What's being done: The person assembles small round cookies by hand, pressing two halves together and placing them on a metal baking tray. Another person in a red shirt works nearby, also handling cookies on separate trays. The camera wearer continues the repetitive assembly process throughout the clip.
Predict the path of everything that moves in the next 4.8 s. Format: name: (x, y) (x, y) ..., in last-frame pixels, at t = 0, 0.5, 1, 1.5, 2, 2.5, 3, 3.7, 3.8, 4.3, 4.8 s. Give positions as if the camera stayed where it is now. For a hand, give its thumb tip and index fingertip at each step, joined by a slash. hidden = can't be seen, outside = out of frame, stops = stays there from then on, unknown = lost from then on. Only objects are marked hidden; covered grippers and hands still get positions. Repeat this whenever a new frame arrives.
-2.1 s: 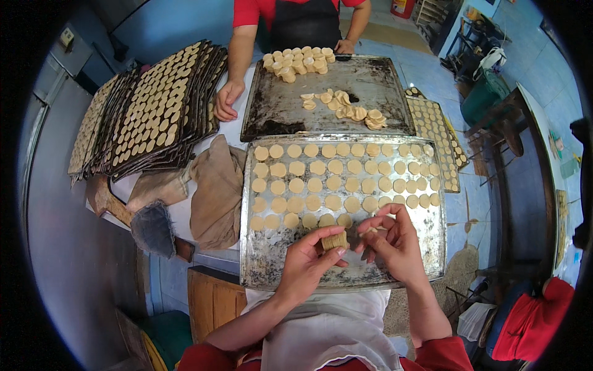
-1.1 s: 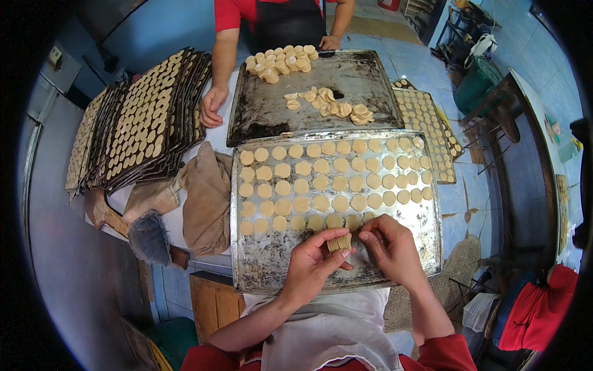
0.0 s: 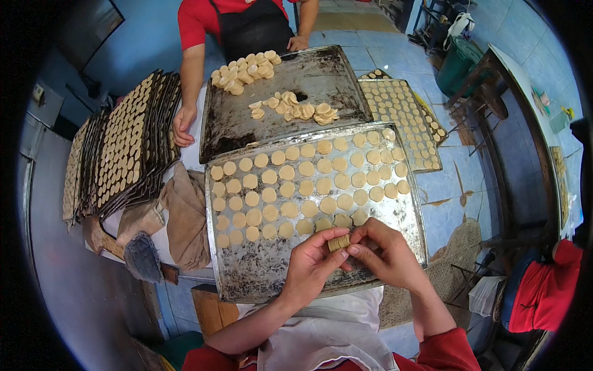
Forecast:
stack of cookie dough rounds: (338, 243) (352, 242) (376, 242) (381, 244) (335, 242) (326, 238) (322, 240) (245, 271) (239, 274) (231, 273) (243, 274)
left hand: (346, 253)/(347, 230) (357, 250)/(361, 230) (380, 252)/(388, 231) (385, 255)/(393, 232) (339, 254)/(342, 227) (330, 249)/(331, 226) (323, 250)/(323, 225) (247, 283)/(244, 260) (241, 286)/(236, 264) (233, 281)/(231, 280) (245, 283)/(242, 281)
right hand: (355, 245)/(358, 240) (374, 233)/(379, 234) (396, 215)/(397, 213) (409, 222)/(415, 230) (364, 203)/(371, 197) (340, 241)/(344, 235) (373, 198)/(381, 199) (256, 268)/(263, 267) (241, 284)/(246, 279) (240, 262)/(246, 259) (248, 275)/(251, 271)

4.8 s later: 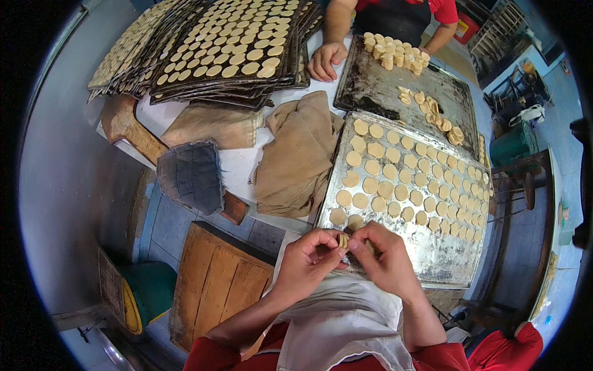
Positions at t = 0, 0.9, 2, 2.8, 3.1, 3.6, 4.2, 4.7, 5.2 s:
stack of cookie dough rounds: (343, 241) (372, 252) hidden hidden hidden hidden hidden hidden hidden
stack of cookie dough rounds: (417, 68) (417, 68) (417, 68) (424, 116) (402, 241) (397, 255) (411, 257) (423, 258) (433, 262)
left hand: (340, 252)/(338, 248) (369, 256)/(375, 254) (374, 251)/(384, 239) (377, 242)/(381, 220) (401, 248)/(405, 229) (395, 264)/(400, 243) (411, 266)/(415, 247) (421, 268)/(425, 247) (432, 271)/(437, 252)
right hand: (355, 245)/(358, 241) (408, 235)/(411, 233) (447, 106)/(444, 98) (419, 121)/(422, 112) (415, 255)/(421, 236) (407, 264)/(407, 262) (437, 249)/(438, 250) (433, 264)/(435, 263) (452, 255)/(454, 255)

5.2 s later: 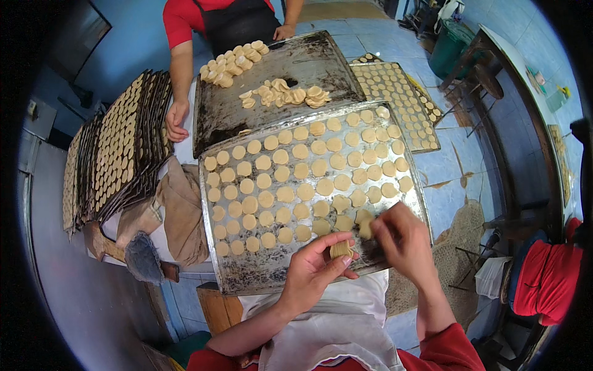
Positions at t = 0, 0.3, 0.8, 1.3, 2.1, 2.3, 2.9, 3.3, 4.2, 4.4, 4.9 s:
stack of cookie dough rounds: (341, 249) (356, 246) (367, 243) (325, 255) (204, 288) (209, 288) (229, 284) (240, 281) (288, 274) (292, 273) (316, 269)
left hand: (347, 259)/(350, 233) (360, 257)/(364, 231) (370, 253)/(374, 229) (334, 264)/(338, 238) (226, 292)/(222, 274) (235, 291)/(230, 272) (253, 291)/(251, 270) (260, 287)/(256, 266) (293, 285)/(293, 283) (300, 283)/(301, 280) (313, 280)/(320, 278)
right hand: (375, 226)/(381, 224) (372, 246)/(376, 246) (395, 232)/(399, 230) (362, 238)/(366, 238) (238, 273)/(240, 270) (242, 280)/(244, 274) (267, 264)/(271, 259) (269, 277)/(275, 267) (303, 269)/(311, 265) (324, 249)/(333, 249) (326, 276)/(330, 270)

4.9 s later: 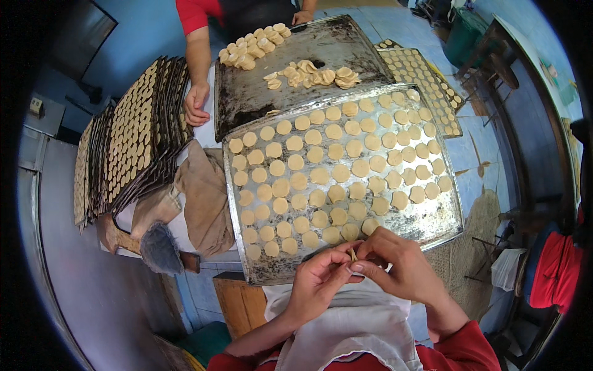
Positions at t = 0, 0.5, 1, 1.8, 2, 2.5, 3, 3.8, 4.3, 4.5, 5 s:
stack of cookie dough rounds: (246, 62) (246, 62) (246, 62) (246, 62) (246, 62) (246, 62) (246, 62) (250, 62) (241, 260) (254, 279) (239, 293)
left hand: (347, 267)/(354, 265) (370, 264)/(383, 256) (379, 288)/(388, 286) (358, 260)/(364, 254) (354, 258)/(359, 253) (369, 275)/(383, 268) (358, 281)/(371, 270) (299, 261)/(306, 244) (264, 272)/(262, 246) (267, 286)/(263, 262) (257, 295)/(250, 275)
right hand: (362, 261)/(366, 255) (397, 234)/(405, 232) (401, 240)/(392, 228) (370, 254)/(372, 255) (378, 245)/(383, 246) (385, 271)/(386, 265) (407, 226)/(406, 223) (256, 72)/(250, 58) (258, 263)/(237, 245) (268, 283)/(263, 271) (267, 277)/(267, 273)

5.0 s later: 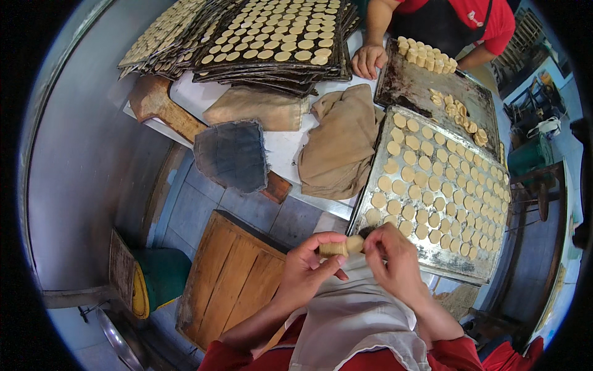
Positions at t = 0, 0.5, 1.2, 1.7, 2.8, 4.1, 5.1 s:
stack of cookie dough rounds: (333, 249) (354, 253) (380, 262) (401, 268) (435, 272) (450, 278) (453, 288)
left hand: (342, 259)/(344, 236) (358, 265)/(364, 239) (378, 274)/(387, 251) (396, 280)/(405, 258) (426, 283)/(432, 265) (436, 282)/(440, 280) (442, 293)/(443, 290)
right hand: (366, 246)/(368, 241) (382, 253)/(387, 249) (388, 270)/(394, 268) (426, 262)/(430, 259) (436, 283)/(440, 278) (453, 284)/(452, 282) (456, 294)/(461, 284)

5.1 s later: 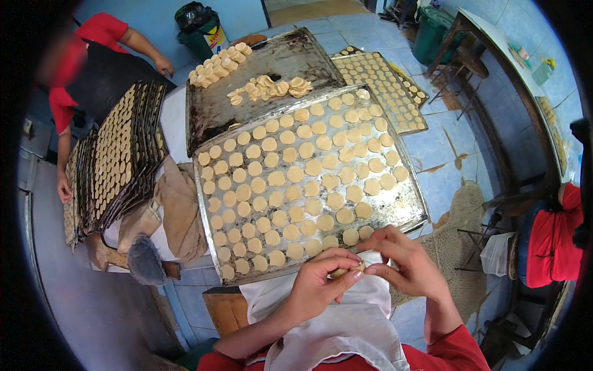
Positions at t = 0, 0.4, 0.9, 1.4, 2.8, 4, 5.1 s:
silver baking tray of cookie rounds: (308, 182) (308, 182) (308, 182) (308, 182) (308, 182) (310, 184) (355, 99)
stack of cookie dough rounds: (347, 272) (357, 271) (362, 245) (368, 246) (359, 232) (207, 233) (162, 211)
left hand: (355, 275)/(360, 268) (367, 281)/(377, 255) (363, 257)/(364, 232) (369, 255)/(372, 233) (358, 240)/(359, 237) (214, 241)/(210, 241) (155, 221)/(157, 208)
right hand: (365, 272)/(366, 256) (387, 237)/(389, 227) (379, 244)/(386, 233) (404, 223)/(412, 222) (378, 225)/(381, 221) (428, 195)/(426, 191) (494, 197)/(469, 168)

